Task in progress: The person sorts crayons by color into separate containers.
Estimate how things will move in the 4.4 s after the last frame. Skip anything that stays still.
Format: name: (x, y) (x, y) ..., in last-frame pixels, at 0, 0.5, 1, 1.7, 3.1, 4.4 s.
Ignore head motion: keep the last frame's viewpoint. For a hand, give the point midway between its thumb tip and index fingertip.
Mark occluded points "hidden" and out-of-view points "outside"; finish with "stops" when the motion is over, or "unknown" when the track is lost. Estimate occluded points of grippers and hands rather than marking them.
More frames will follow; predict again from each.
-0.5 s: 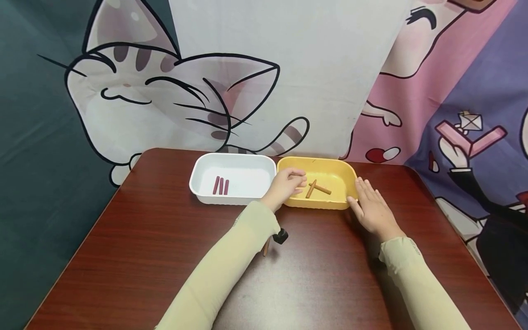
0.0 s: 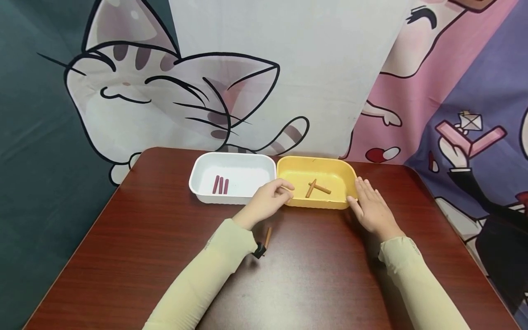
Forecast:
orange crayon: (267, 240) (267, 240) (268, 240) hidden (284, 214) (300, 183)
left hand: (292, 192) (273, 220) (271, 238) (267, 234) (287, 203) (300, 174)

